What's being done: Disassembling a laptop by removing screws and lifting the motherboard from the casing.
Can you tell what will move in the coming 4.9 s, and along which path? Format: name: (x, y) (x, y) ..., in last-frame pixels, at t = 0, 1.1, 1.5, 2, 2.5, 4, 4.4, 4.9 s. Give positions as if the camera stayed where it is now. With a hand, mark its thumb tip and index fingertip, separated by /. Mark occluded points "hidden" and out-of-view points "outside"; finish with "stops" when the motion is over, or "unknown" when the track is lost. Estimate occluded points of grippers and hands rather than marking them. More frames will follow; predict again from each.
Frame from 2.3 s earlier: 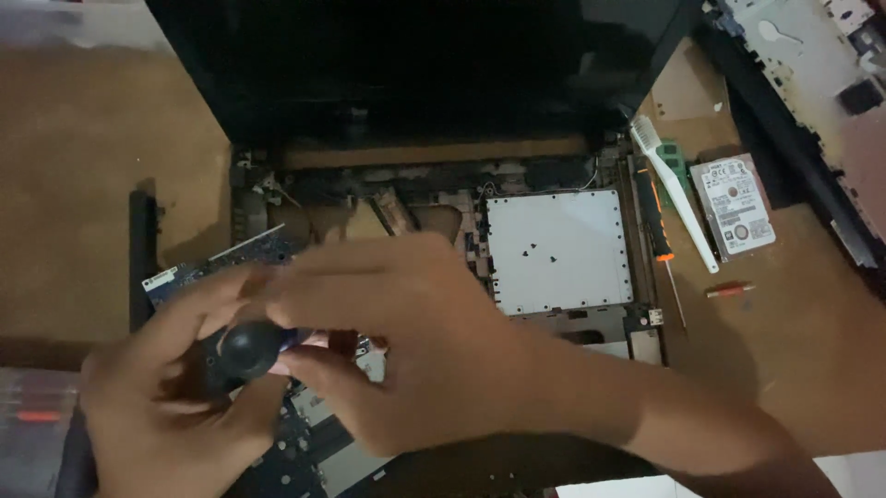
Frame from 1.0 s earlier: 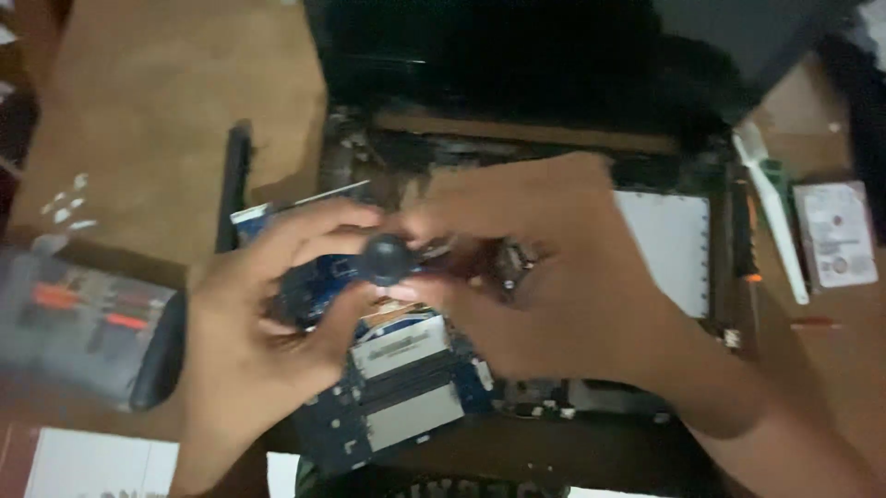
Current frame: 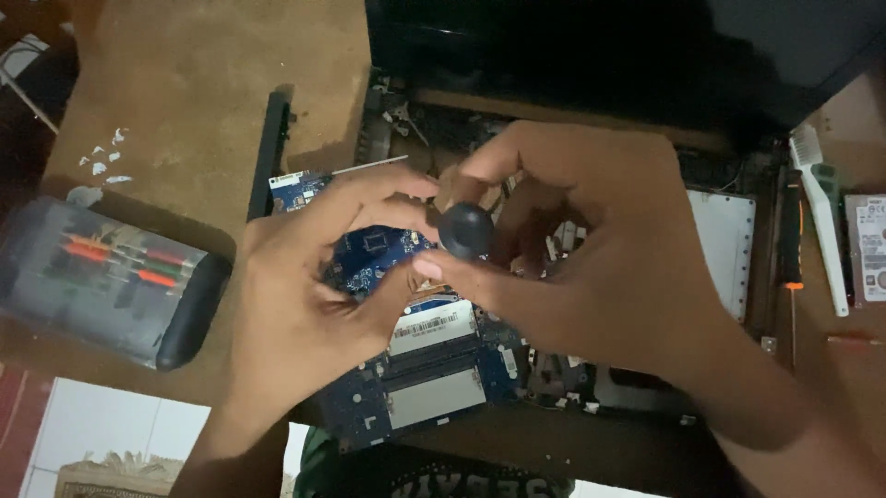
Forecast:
blue and white screwdriver with black cap: (462, 235) (466, 237) (472, 222) (472, 222) (476, 224) (480, 255) (419, 240) (417, 245)
blue laptop motherboard: (404, 304) (408, 300) (407, 299) (402, 299) (404, 301) (376, 314) (365, 313) (366, 309)
left hand: (435, 261)/(426, 185) (410, 311)/(390, 248) (390, 334)/(364, 272) (392, 321)/(370, 276) (392, 321)/(372, 278) (369, 333)/(320, 257) (363, 327)/(319, 265) (373, 332)/(265, 223)
right hand: (421, 266)/(443, 221) (409, 263)/(430, 245) (418, 240)/(433, 220) (423, 231)/(437, 224) (435, 224)/(451, 218) (462, 272)/(465, 266) (396, 260)/(441, 270) (397, 261)/(427, 272)

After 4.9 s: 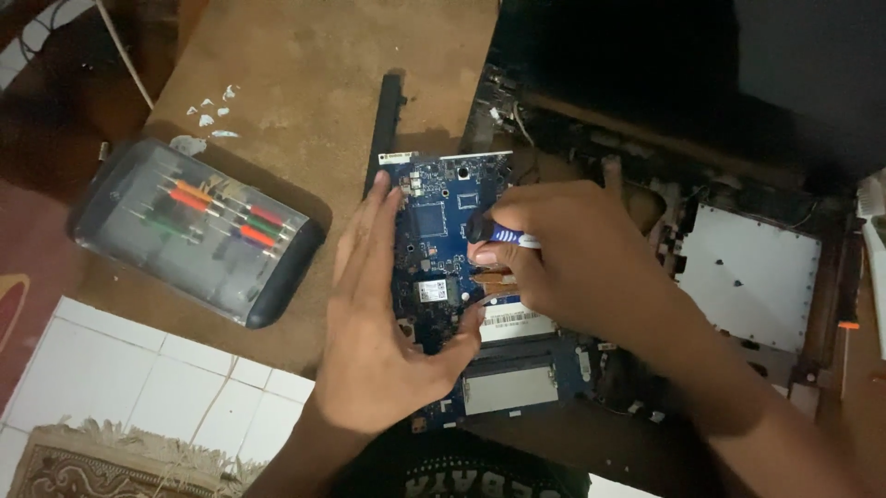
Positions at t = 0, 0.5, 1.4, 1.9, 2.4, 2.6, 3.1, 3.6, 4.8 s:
blue and white screwdriver with black cap: (509, 237) (504, 243) (509, 237) (598, 190) (553, 248) (558, 239) (555, 243) (517, 258) (485, 269)
left hand: (475, 312)/(397, 191) (473, 311)/(403, 201) (476, 312)/(407, 201) (462, 318)/(403, 203) (454, 312)/(404, 200) (467, 314)/(407, 201) (471, 313)/(408, 201) (470, 315)/(412, 203) (469, 263)/(490, 240)
right hand: (488, 249)/(515, 264) (520, 246)/(497, 260) (466, 260)/(473, 255) (596, 200)/(542, 199) (524, 267)/(505, 249) (527, 260)/(509, 244) (526, 263)/(506, 247) (469, 285)/(488, 256) (496, 273)/(475, 259)

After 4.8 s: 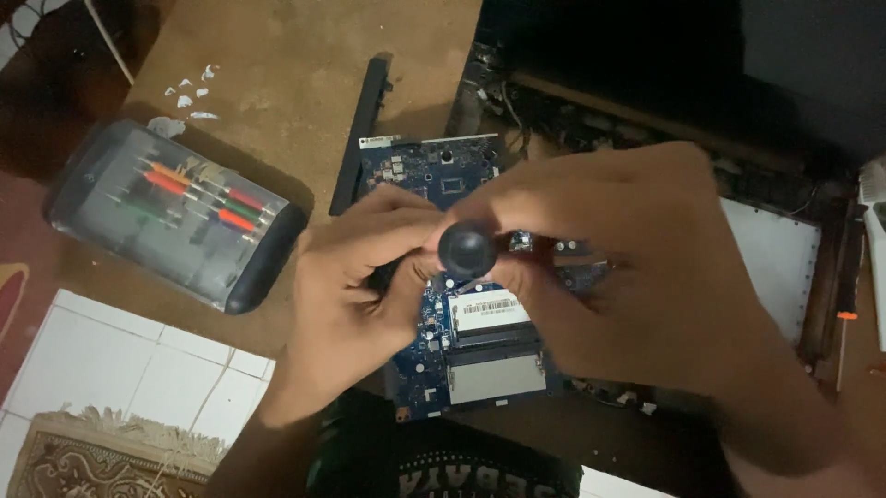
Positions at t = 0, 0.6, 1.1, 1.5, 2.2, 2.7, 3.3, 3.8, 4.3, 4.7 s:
blue and white screwdriver with black cap: (464, 252) (479, 243) (497, 232) (492, 237) (504, 239) (481, 234) (488, 253) (575, 206) outside outside
blue laptop motherboard: (468, 277) (468, 277) (468, 277) (468, 277) (468, 277) (468, 277) (468, 277) (499, 279) (502, 270) (494, 267)
left hand: (452, 247)/(472, 223) (442, 247)/(458, 225) (461, 248)/(470, 218) (448, 250)/(473, 214) (454, 249)/(476, 218) (448, 254)/(475, 221) (463, 253)/(481, 223) (457, 243)/(461, 222) (476, 249)/(473, 238) (479, 232)/(465, 231)
right hand: (469, 253)/(451, 240) (417, 271)/(468, 221) (465, 247)/(444, 227) (429, 257)/(441, 198) (451, 250)/(439, 201) (436, 277)/(473, 230) (447, 261)/(460, 247) (566, 231)/(553, 241) outside outside

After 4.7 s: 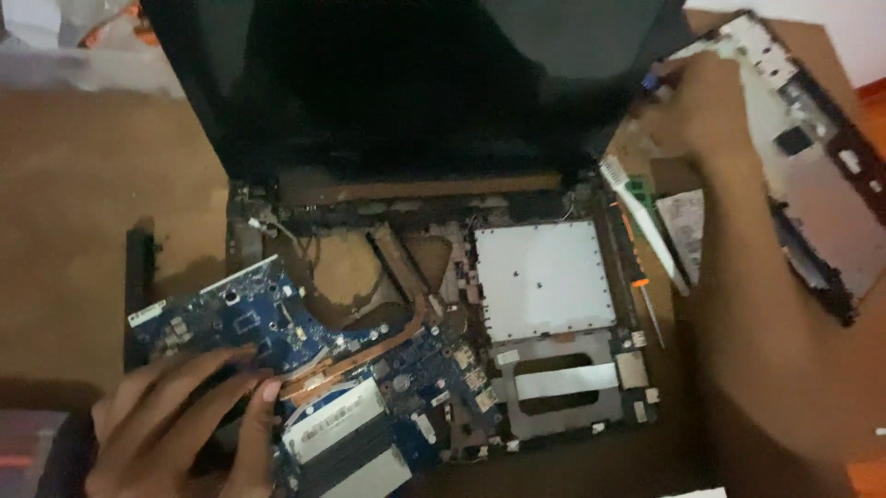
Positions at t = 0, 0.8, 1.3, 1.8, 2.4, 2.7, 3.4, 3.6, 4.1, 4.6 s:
blue and white screwdriver with black cap: (656, 80) (684, 67) (671, 79) (668, 78) (658, 83) (661, 82) (661, 92) (663, 89) (583, 264) (571, 273)
left hand: (273, 367)/(264, 369) (283, 366)/(270, 367) (283, 370)/(264, 353) (272, 366)/(256, 352) (267, 364)/(260, 360) (274, 372)/(267, 361) (278, 372)/(268, 369) (276, 375)/(269, 368) (277, 384)/(273, 382) (275, 399)/(270, 387)
right hand: (641, 103)/(655, 99) (669, 87)/(670, 81) (666, 105)/(652, 91) (656, 109)/(650, 95) (648, 107)/(652, 99) (660, 112)/(691, 93) (648, 105)/(646, 102) (662, 105)/(655, 96) (578, 263)/(561, 254) (565, 280)/(550, 262)

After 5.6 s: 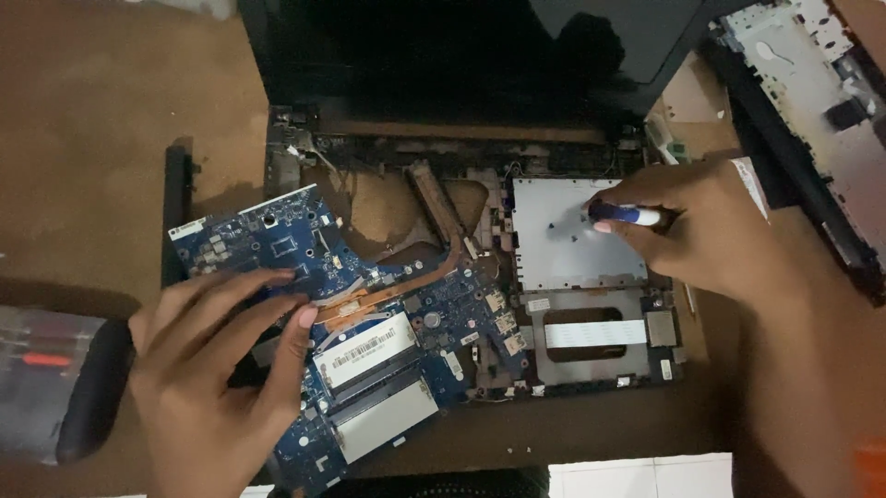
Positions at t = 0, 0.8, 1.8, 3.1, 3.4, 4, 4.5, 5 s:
blue and white screwdriver with black cap: (630, 214) (697, 97) (730, 114) (520, 303) (421, 315) (424, 319) (423, 324) (528, 255)
blue laptop motherboard: (336, 318) (337, 321) (339, 317) (322, 334) (314, 335) (311, 334) (313, 333) (311, 340)
left hand: (306, 307)/(300, 297) (282, 312)/(292, 290) (295, 315)/(295, 295) (273, 314)/(289, 302) (248, 328)/(269, 305) (269, 337)/(278, 317) (271, 336)/(282, 307) (310, 346)/(302, 320)
right hand: (603, 227)/(591, 208) (672, 115)/(683, 93) (692, 132)/(693, 124) (505, 302)/(470, 287) (429, 313)/(379, 303) (420, 310)/(379, 306) (420, 316)/(380, 304) (551, 245)/(499, 228)

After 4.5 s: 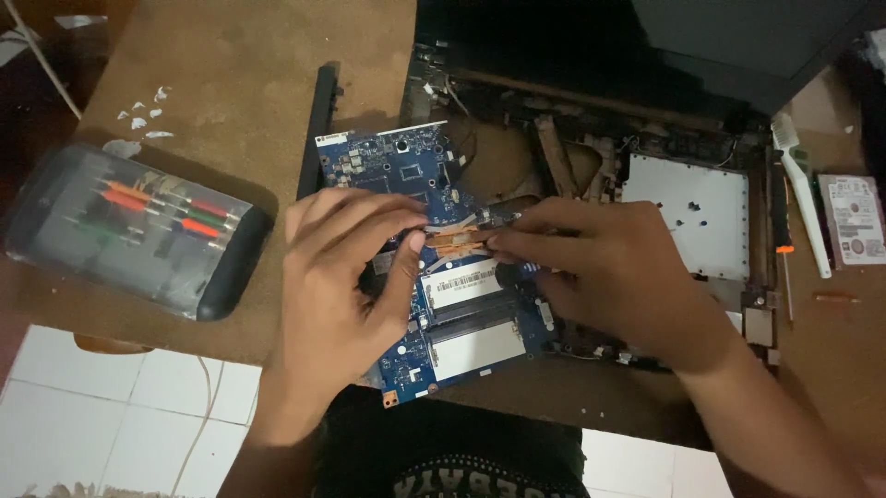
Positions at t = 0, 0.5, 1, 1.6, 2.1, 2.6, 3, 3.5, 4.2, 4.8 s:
blue and white screwdriver with black cap: (533, 270) (718, 184) (612, 251) (595, 246) (600, 247) (598, 245) (550, 213) (555, 237) (580, 221) (579, 213)
blue laptop motherboard: (436, 255) (445, 254) (449, 255) (447, 255) (449, 256) (449, 256) stops
left hand: (416, 241)/(425, 220) (447, 258)/(444, 233) (449, 264)/(440, 223) (449, 264)/(437, 220) (452, 261)/(440, 223) (450, 262)/(440, 222) (508, 276)/(500, 254) (498, 247)/(534, 250) (521, 249)/(535, 254) (522, 252)/(540, 244)
right hand: (527, 264)/(499, 242) (771, 161)/(674, 165) (625, 285)/(559, 250) (600, 276)/(553, 247) (608, 280)/(549, 248) (599, 279)/(545, 248) (479, 267)/(532, 242) (586, 236)/(561, 208) (530, 257)/(551, 213) (538, 238)/(550, 231)

